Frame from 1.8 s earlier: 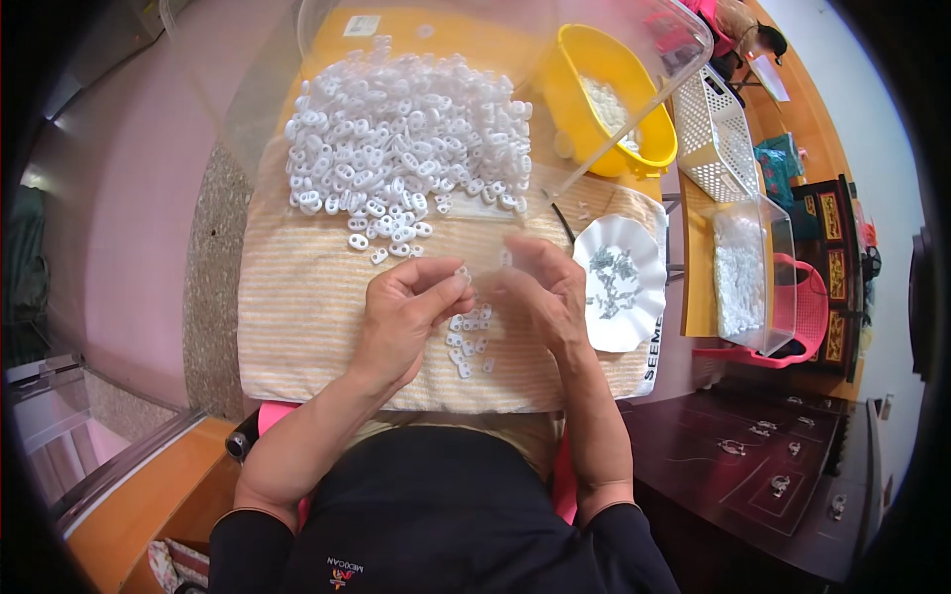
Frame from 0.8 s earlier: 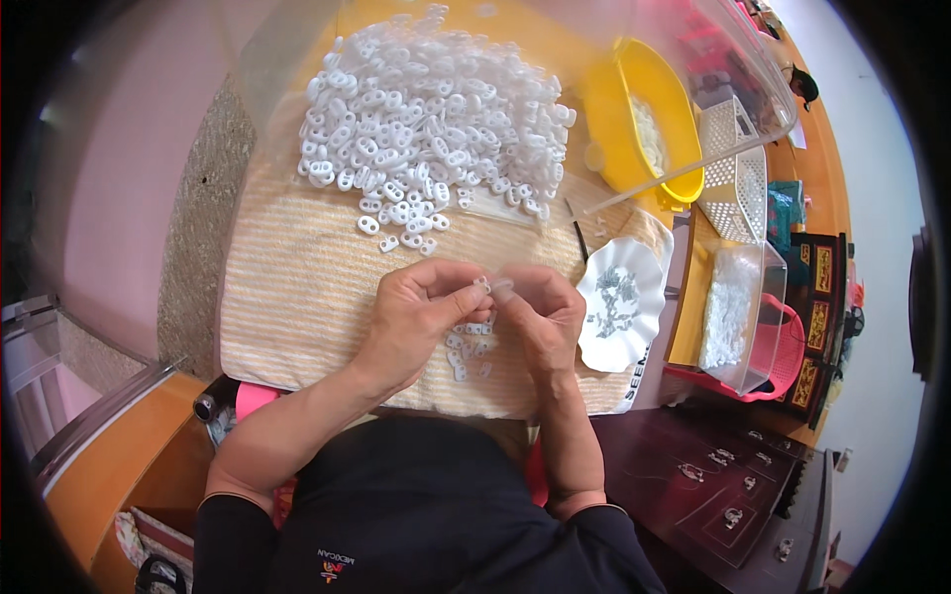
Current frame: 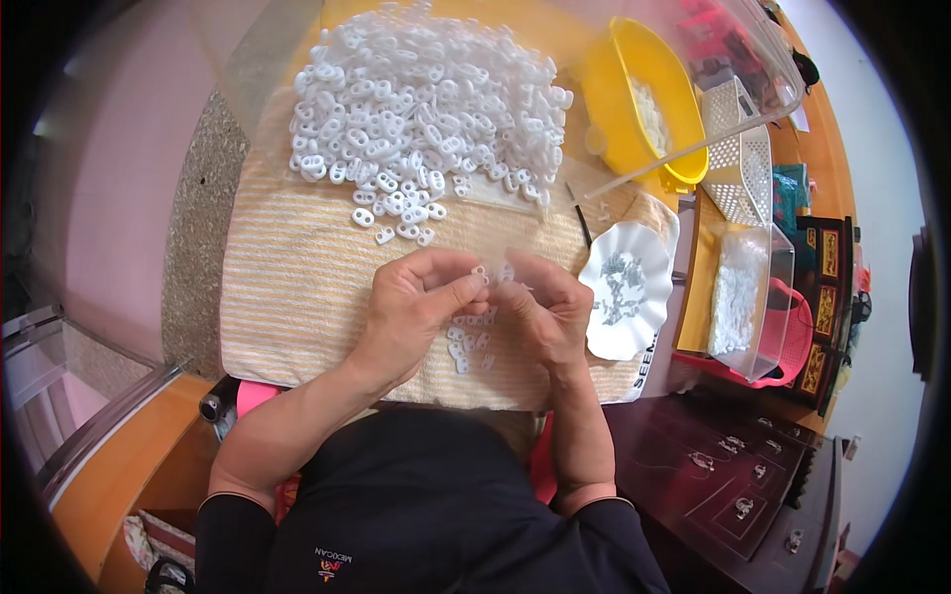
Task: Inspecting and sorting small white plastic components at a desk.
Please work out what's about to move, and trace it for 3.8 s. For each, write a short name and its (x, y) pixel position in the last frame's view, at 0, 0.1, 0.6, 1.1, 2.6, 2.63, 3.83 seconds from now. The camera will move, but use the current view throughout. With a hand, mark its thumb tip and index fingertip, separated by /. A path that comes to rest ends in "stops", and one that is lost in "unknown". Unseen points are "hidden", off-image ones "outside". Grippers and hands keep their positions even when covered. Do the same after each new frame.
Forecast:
left hand: (475, 279)/(480, 264) (473, 277)/(478, 263) (477, 280)/(482, 267) (479, 285)/(483, 270) (481, 287)/(484, 271) (480, 287)/(484, 272) (486, 290)/(492, 283)

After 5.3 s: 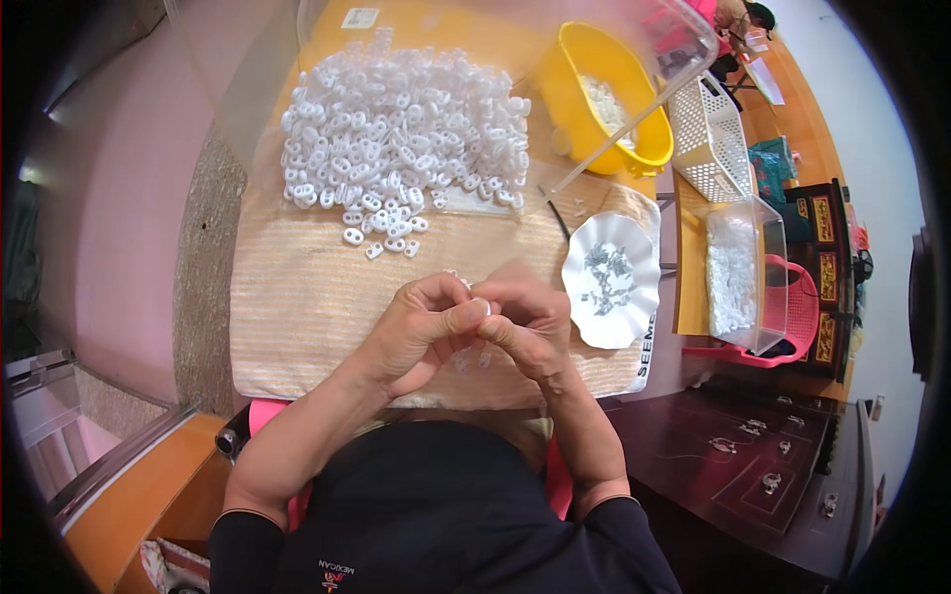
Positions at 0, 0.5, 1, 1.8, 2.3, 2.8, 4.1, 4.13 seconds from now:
small white plastic piece: (490, 309) (526, 280) hidden hidden hidden hidden hidden hidden
small white plastic piece: (495, 307) (530, 277) hidden hidden hidden hidden hidden hidden
left hand: (475, 308)/(466, 312) (480, 299)/(481, 298) (548, 464)/(564, 439) outside (576, 516)/(606, 514) (493, 337)/(499, 322) (463, 289)/(461, 294) (464, 293)/(461, 296)
right hand: (480, 322)/(475, 297) (523, 282)/(529, 273) (664, 139)/(667, 134) (511, 230)/(513, 214) (495, 214)/(496, 188) (485, 263)/(486, 248) (475, 310)/(476, 299) (476, 313)/(476, 301)

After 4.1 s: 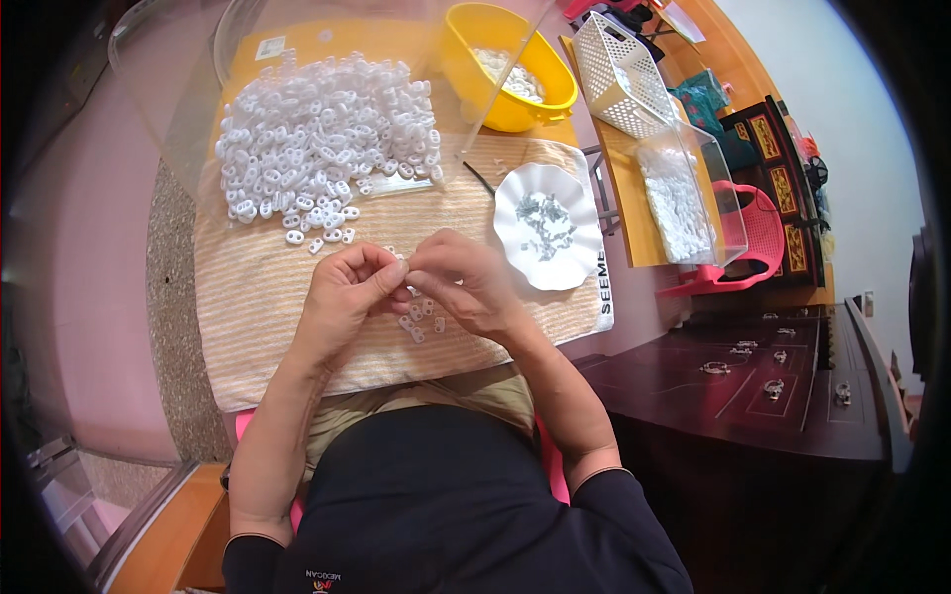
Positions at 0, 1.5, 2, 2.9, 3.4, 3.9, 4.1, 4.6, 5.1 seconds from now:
small white plastic piece: (403, 260) (424, 282) (425, 281) (423, 279) (422, 277) (421, 278) (420, 278) (421, 279) (425, 287)
left hand: (399, 262)/(398, 267) (422, 286)/(423, 280) (420, 284)/(425, 273) (415, 284)/(421, 272) (415, 280)/(420, 271) (415, 284)/(421, 273) (416, 285)/(421, 274) (417, 285)/(421, 274) (425, 292)/(427, 279)
right hand: (415, 278)/(413, 268) (546, 239)/(541, 231) (463, 272)/(460, 266) unknown

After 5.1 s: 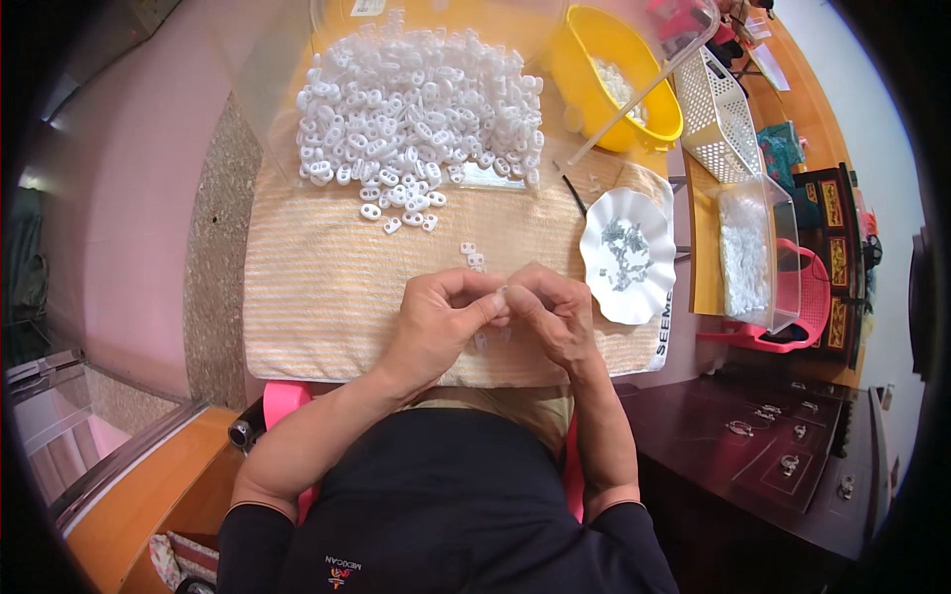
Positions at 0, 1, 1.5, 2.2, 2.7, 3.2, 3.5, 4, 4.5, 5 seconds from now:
small white plastic piece: (501, 294) (484, 262) (483, 265) (484, 263) (477, 260) stops
small white plastic piece: hidden hidden hidden hidden hidden (508, 224) (505, 239) (507, 241) (498, 239) (491, 249)
left hand: (501, 300)/(504, 286) (478, 271)/(483, 253) (478, 273)/(481, 254) (476, 272)/(479, 253) (472, 268)/(475, 250) stops
right hand: (513, 289)/(509, 300) (486, 225)/(482, 221) (448, 207)/(452, 205) (499, 221)/(497, 204) (486, 221)/(483, 214) (505, 234)/(503, 214) (503, 252)/(500, 229) (506, 257)/(501, 232) (503, 248)/(494, 232) (498, 259)/(489, 237)

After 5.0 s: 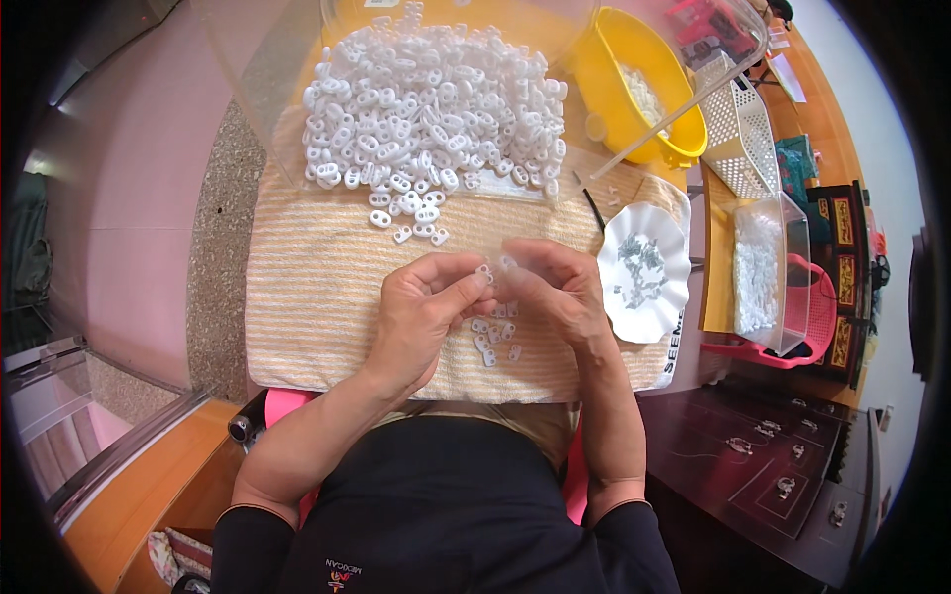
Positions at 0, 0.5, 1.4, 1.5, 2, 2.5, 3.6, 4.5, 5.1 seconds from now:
small white plastic piece: (484, 273) (487, 276) (489, 280) (489, 281) (493, 282) (493, 280) (505, 301) (720, 139) hidden
small white plastic piece: (507, 263) (510, 266) (507, 273) (507, 274) (504, 278) (505, 278) (510, 300) (721, 138) hidden
left hand: (481, 278)/(484, 264) (483, 279)/(486, 267) (486, 283)/(491, 271) (485, 284)/(492, 271) (487, 284)/(493, 271) (486, 284)/(491, 274) (492, 292)/(485, 299) (503, 295)/(503, 295) (493, 276)/(491, 276)

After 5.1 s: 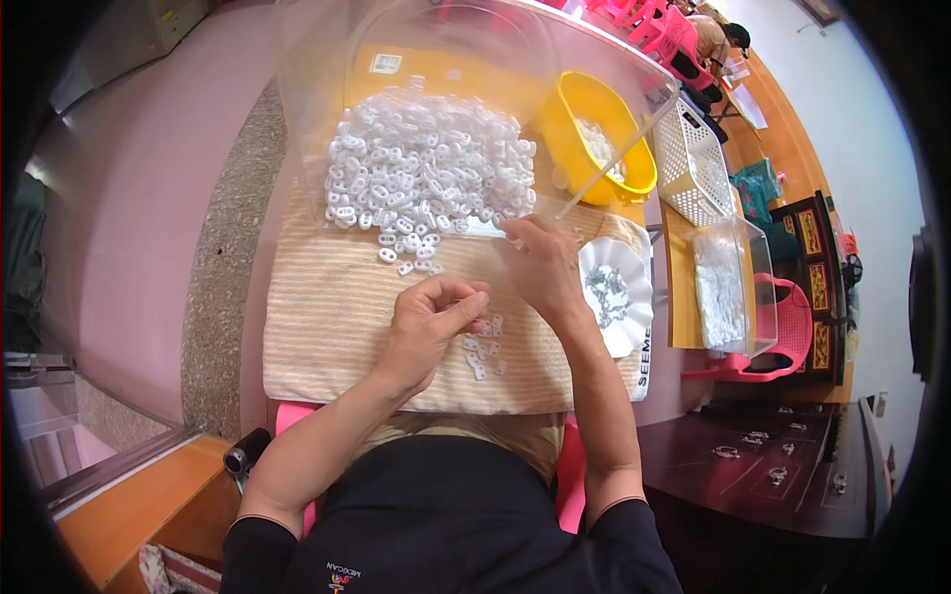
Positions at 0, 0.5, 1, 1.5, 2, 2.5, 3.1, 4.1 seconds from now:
left hand: (481, 299)/(478, 300) (480, 298)/(480, 299) (476, 296)/(476, 297) (460, 279)/(462, 277) (482, 307)/(485, 303) (492, 319)/(492, 308) (494, 320)/(494, 314) (488, 314)/(492, 311)
right hand: (503, 243)/(506, 229) (470, 242)/(473, 234) (468, 243)/(474, 240) (495, 256)/(497, 248) (500, 310)/(502, 306) (601, 319)/(604, 310) (600, 317)/(601, 311) (517, 324)/(515, 320)

